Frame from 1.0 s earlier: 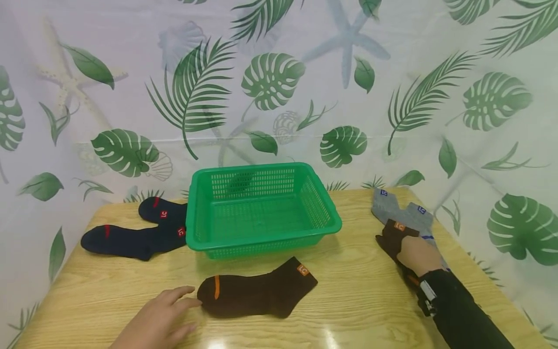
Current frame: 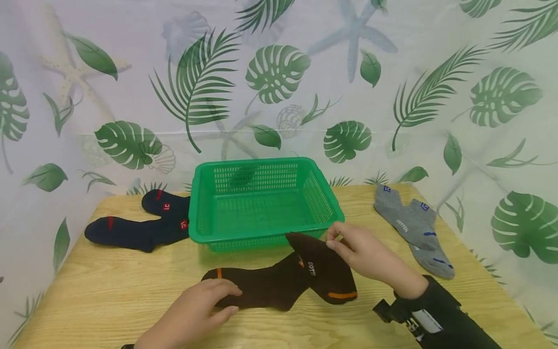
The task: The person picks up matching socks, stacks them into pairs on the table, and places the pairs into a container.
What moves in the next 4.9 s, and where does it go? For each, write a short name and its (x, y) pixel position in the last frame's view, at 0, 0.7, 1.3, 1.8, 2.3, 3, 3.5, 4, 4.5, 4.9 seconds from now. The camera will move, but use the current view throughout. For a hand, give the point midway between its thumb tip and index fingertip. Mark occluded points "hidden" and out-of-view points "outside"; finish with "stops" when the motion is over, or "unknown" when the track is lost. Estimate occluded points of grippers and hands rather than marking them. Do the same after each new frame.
brown sock with orange logo: (324, 269) (269, 310) (274, 304) (266, 281) (260, 300) (260, 277) (260, 287) stops
left hand: (251, 290) (254, 293) (249, 273) (218, 271) (221, 294) (219, 282) (228, 280) (262, 299) (233, 266) (218, 277)
right hand: (332, 239) (280, 276) (273, 270) (313, 240) (315, 283) (321, 256) (313, 263) (280, 286) (303, 255) (312, 261)

